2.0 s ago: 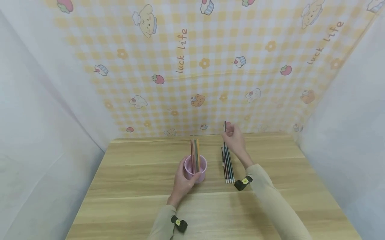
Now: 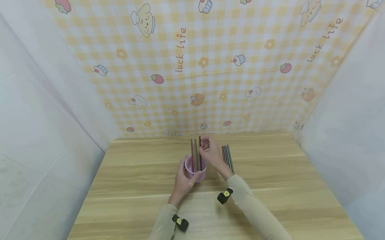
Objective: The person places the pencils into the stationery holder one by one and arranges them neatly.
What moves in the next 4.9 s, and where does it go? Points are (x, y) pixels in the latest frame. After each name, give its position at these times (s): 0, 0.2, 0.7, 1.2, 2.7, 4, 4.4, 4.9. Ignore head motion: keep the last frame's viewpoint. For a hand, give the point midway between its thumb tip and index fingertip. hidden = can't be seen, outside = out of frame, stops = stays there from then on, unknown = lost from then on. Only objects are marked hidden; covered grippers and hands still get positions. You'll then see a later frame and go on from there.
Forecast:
blue and black striped pencil: (230, 161) (230, 161) (230, 161) (230, 161) (234, 163) (238, 156) (234, 151) (227, 144)
right hand: (198, 145) (200, 145) (210, 141) (222, 143) (230, 155) (234, 144) (231, 139) (225, 133)

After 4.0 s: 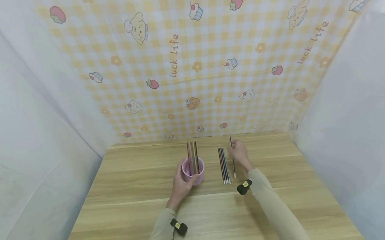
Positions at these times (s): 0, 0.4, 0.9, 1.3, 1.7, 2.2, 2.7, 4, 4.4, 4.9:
blue and black striped pencil: (233, 157) (228, 152) (222, 146) (215, 143) (208, 140) (202, 145) (199, 151) (195, 156) stops
right hand: (230, 146) (227, 141) (220, 135) (215, 131) (209, 129) (201, 135) (197, 143) (214, 142) (220, 144) (222, 151)

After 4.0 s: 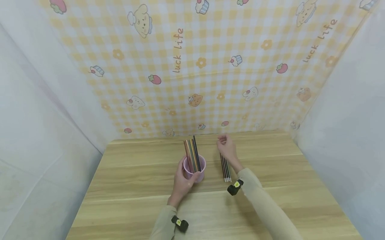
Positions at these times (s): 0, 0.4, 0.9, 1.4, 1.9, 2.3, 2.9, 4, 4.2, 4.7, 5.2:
teal green pencil: (228, 166) (228, 166) (228, 166) (228, 166) (230, 164) (232, 164) (231, 153) (215, 140) (209, 141) (200, 148) (196, 154)
right hand: (217, 140) (222, 142) (224, 149) (225, 153) (226, 156) (227, 156) (228, 140) (215, 128) (210, 129) (198, 137) (193, 144)

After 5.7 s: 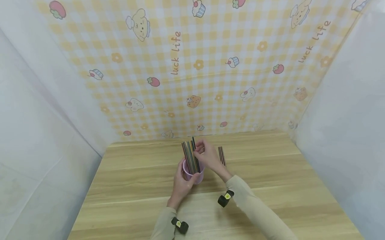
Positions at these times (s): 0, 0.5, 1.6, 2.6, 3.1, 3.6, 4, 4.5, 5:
gray and black striped pencil: (225, 165) (225, 165) (225, 165) (228, 164) (229, 165) (228, 158) (226, 153) (219, 147) (211, 141)
right hand: (193, 150) (204, 144) (221, 149) (224, 156) (224, 157) (223, 149) (222, 144) (216, 137) (210, 132)

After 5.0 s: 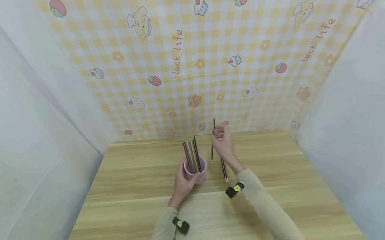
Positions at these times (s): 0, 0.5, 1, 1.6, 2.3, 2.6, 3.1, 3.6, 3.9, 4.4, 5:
gray and black striped pencil: (213, 141) (205, 142) (199, 150) (195, 157) stops
right hand: (212, 132) (205, 135) (197, 142) (194, 150) (209, 145) (214, 144) (220, 146) (222, 150) (222, 153) (223, 156) (225, 157)

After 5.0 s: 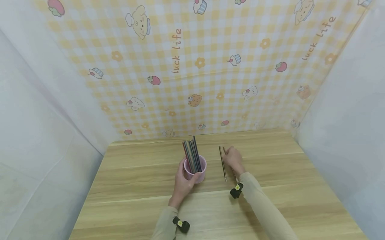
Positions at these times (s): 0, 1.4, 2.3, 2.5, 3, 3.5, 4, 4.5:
red and black striped pencil: (230, 165) (223, 151) (204, 141) (200, 145) (196, 152) (195, 157) (191, 159) (191, 159)
right hand: (225, 157) (220, 140) (203, 131) (199, 135) (193, 145) (191, 152) (202, 148) (211, 144)

